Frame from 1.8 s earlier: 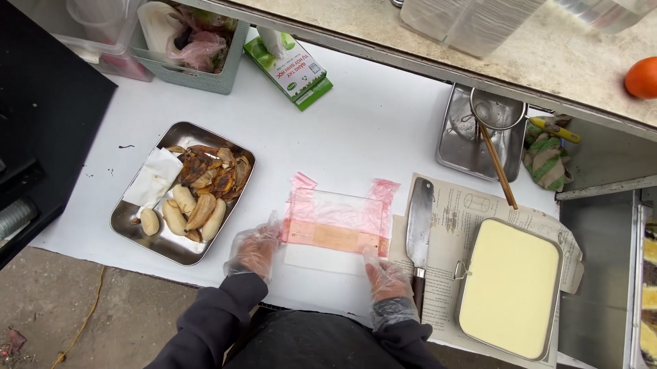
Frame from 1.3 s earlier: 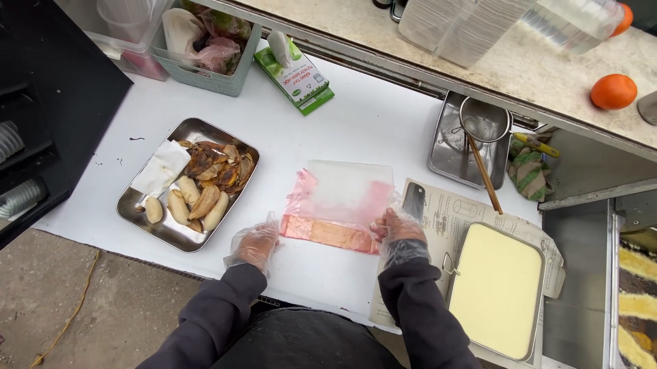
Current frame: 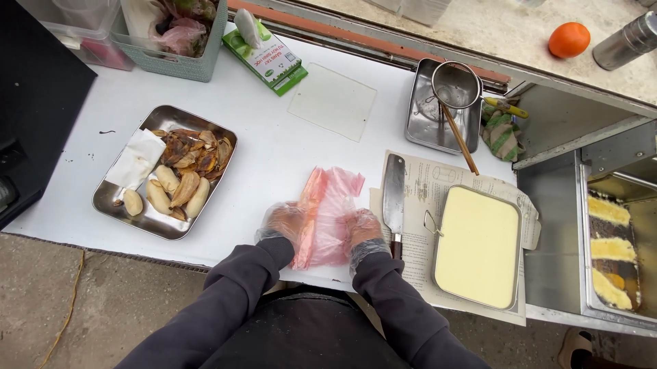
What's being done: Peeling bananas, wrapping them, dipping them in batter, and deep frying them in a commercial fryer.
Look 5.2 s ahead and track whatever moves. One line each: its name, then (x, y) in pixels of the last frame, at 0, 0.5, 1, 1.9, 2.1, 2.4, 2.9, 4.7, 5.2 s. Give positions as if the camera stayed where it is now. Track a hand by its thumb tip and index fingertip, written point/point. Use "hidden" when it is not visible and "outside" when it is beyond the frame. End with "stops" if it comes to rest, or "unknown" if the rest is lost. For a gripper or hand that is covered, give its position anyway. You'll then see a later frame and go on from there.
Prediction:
pink plastic bag: (326, 218) (328, 221) (329, 216) (321, 216) (327, 208) (326, 210) (314, 214) (351, 221) (354, 227)
flattened banana strip: (309, 218) (311, 222) (309, 218) (305, 216) (312, 206) (314, 206) (311, 213) (332, 231) (335, 236)
cleaver with dark handle: (394, 203) (394, 203) (394, 203) (394, 203) (394, 203) (394, 203) (394, 203) (332, 272) (332, 276)
left hand: (297, 206)/(299, 206) (323, 198)/(309, 193) (306, 191)/(299, 193) (288, 188)/(283, 190) (297, 190)/(289, 192) (296, 192)/(287, 194) (275, 188)/(268, 187) (343, 217)/(347, 191) (356, 215)/(350, 184)
right hand: (335, 222)/(346, 215) (344, 223)/(357, 211) (323, 228)/(326, 208) (327, 230)/(329, 206) (288, 234)/(299, 200) (303, 216)/(329, 194) (320, 210)/(343, 193) (319, 297)/(318, 294) (352, 296)/(371, 290)

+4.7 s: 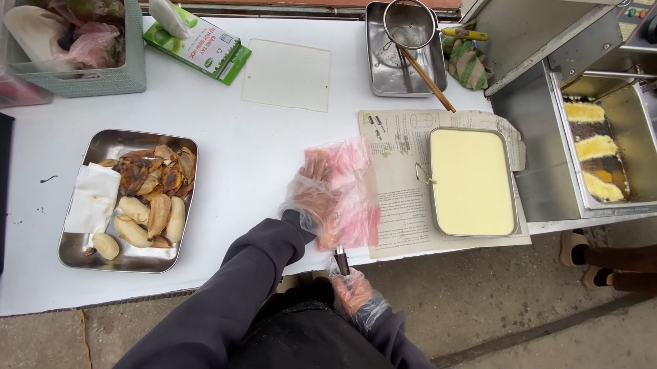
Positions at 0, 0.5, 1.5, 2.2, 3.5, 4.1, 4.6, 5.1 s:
pink plastic bag: (344, 195) (348, 201) (328, 197) (307, 200) (265, 185) stops
flattened banana strip: (328, 210) (332, 214) (324, 201) (321, 208) (529, 171) hidden hidden hidden
cleaver with dark handle: (340, 251) (341, 254) (339, 213) (333, 226) (511, 208) (502, 223) (495, 209) (525, 207)
left hand: (335, 194)/(332, 166) (348, 187)/(333, 159) (313, 186)/(315, 165) (292, 244)/(260, 162) (556, 163)/(560, 120) (537, 170)/(510, 146) (517, 177)/(497, 149) (561, 181)/(537, 148)
right hand: (334, 279)/(332, 275) (367, 269)/(383, 257) (321, 249)/(341, 235) (335, 273)/(343, 243) (504, 254)/(510, 233) (505, 255)/(497, 241) (514, 273)/(513, 255) (534, 276)/(541, 254)

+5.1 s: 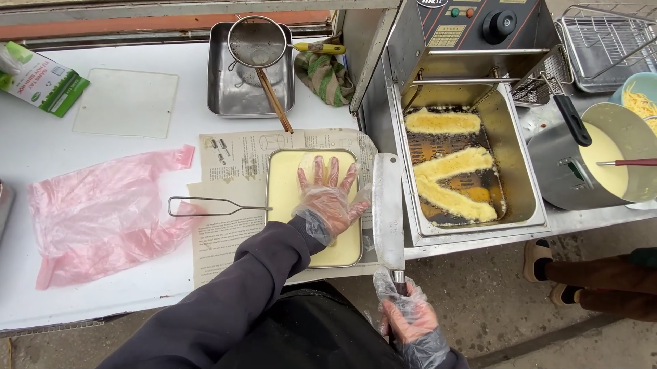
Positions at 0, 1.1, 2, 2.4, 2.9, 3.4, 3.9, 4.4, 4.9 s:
cleaver with dark handle: (388, 225) (76, 223) (220, 167) stops
wooden chopsticks: (274, 100) (277, 98) (424, 178) (523, 219) (499, 167) (554, 203) (539, 201) (514, 196) (528, 199)
wire dipping rack with long handle: (226, 207) (226, 207) (226, 207) (234, 209) (228, 216) (216, 233) (219, 219) (233, 213) (245, 195)
battered banana fritter: (454, 164) (454, 164) (454, 164) (454, 164) (450, 150) stops
left hand: (369, 202)/(356, 164) (159, 252)/(166, 264) (213, 223)/(196, 227) (220, 234)/(223, 199) (210, 208)/(226, 197) (205, 215)/(209, 213) (210, 197)/(215, 199) (223, 199)/(234, 203) (223, 177)/(226, 182)
right hand: (386, 306)/(401, 279) (300, 114)/(284, 96) (429, 163)/(423, 162) (529, 207)/(524, 209) (506, 156)/(494, 158) (556, 189)/(540, 192) (539, 193)/(527, 189) (515, 190)/(511, 188) (527, 186)/(524, 190)

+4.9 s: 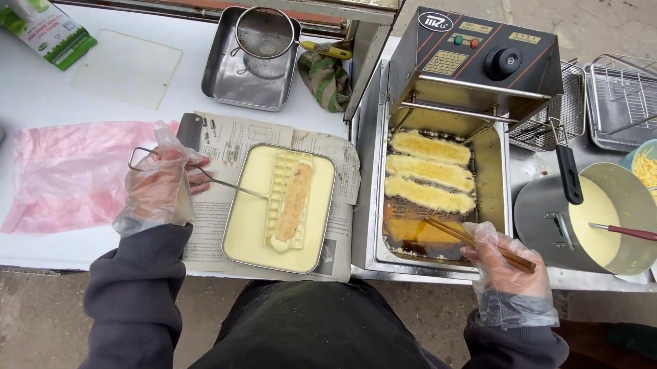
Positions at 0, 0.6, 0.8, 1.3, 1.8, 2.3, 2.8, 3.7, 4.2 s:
flattened banana strip: (293, 204) (269, 206) hidden hidden hidden hidden hidden hidden hidden
wooden chopsticks: (479, 244) (497, 269) (503, 275) (478, 263) (486, 265) (476, 258) (493, 266) (491, 252) (485, 254)
wire dipping rack with long handle: (210, 178) (225, 179) (232, 183) stops
battered banana fritter: (429, 195) (429, 195) (429, 195) (429, 195) (429, 195) (429, 195) (429, 195) (435, 207) (431, 214)
left hand: (188, 157)/(192, 162) (191, 143)/(188, 135) (188, 167)/(202, 158) (209, 163)/(214, 170) (204, 164)/(224, 168) (203, 166)/(223, 168) (196, 174)/(222, 171) (204, 168)/(222, 171) (211, 170)/(222, 170)
right hand: (479, 231)/(479, 234) (503, 255)/(493, 259) (505, 262)/(492, 261) (484, 245)/(500, 261) (487, 246)/(482, 256) (476, 244)/(471, 244) (493, 252)/(491, 265) (489, 241)/(491, 243) (480, 242)/(481, 247)

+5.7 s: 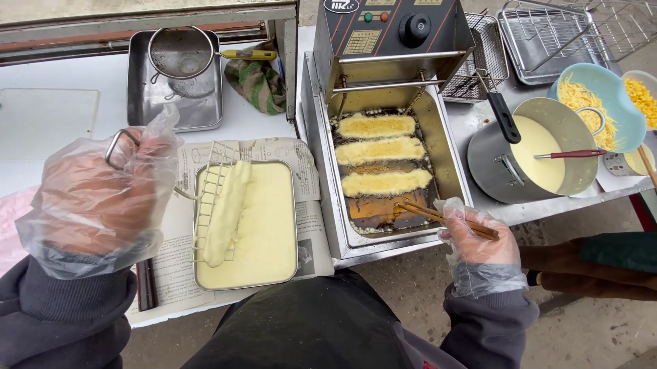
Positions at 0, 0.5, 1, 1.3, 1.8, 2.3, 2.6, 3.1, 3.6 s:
flattened banana strip: (228, 213) (233, 213) (232, 216) (229, 218) (245, 204) (260, 198) (276, 193) (398, 186) (394, 200)
wooden chopsticks: (448, 219) (440, 227) (428, 233) (419, 240) (424, 243) (440, 234) (447, 231) (494, 255) (525, 286)
wire dipping rack with long handle: (183, 193) (180, 192) (155, 193) (142, 191) (130, 173) (145, 168) (164, 160) (371, 137) (431, 223)
battered banana fritter: (386, 182) (386, 182) (386, 182) (386, 182) (388, 206) (389, 191) (390, 184) stops
left hand: (130, 146)/(132, 136) (123, 151)/(109, 144) (88, 146)/(71, 138) (72, 137)/(58, 135) (75, 125)/(101, 133) (87, 122)/(111, 122) (107, 113)/(132, 108) (352, 43)/(386, 51) (489, 299)/(480, 275)
right hand: (445, 206)/(443, 208) (439, 212)/(443, 220) (425, 222)/(429, 225) (418, 223)/(416, 233) (424, 229)/(427, 233) (443, 216)/(442, 221) (447, 213)/(441, 216) (506, 243)/(495, 244) (530, 271)/(532, 282)

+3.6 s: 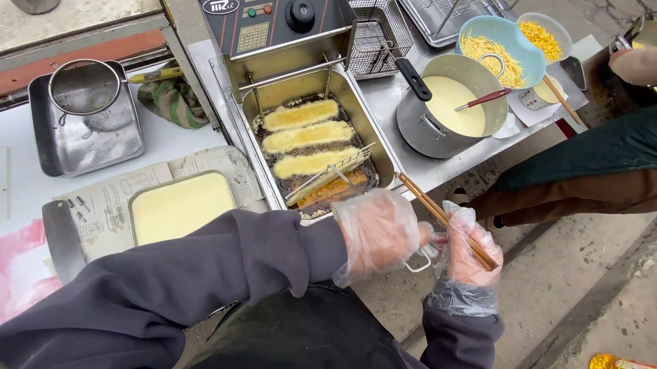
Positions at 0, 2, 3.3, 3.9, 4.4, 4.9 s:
wooden chopsticks: (448, 221) (398, 206) (389, 180) (392, 182) (393, 185) (396, 180)
wire dipping rack with long handle: (349, 187) (101, 236) (105, 238) (103, 232) (104, 237) (111, 241)
left hand: (412, 240)/(404, 222) (56, 246)/(69, 239) (57, 209)/(70, 203) (68, 195)/(71, 209) (69, 203)/(73, 213) (80, 209)/(85, 203)
right hand: (448, 206)/(453, 216) (400, 191)/(400, 195) (383, 177)/(394, 178) (387, 174)/(398, 178) (384, 178)/(398, 183) (392, 177)/(394, 174)

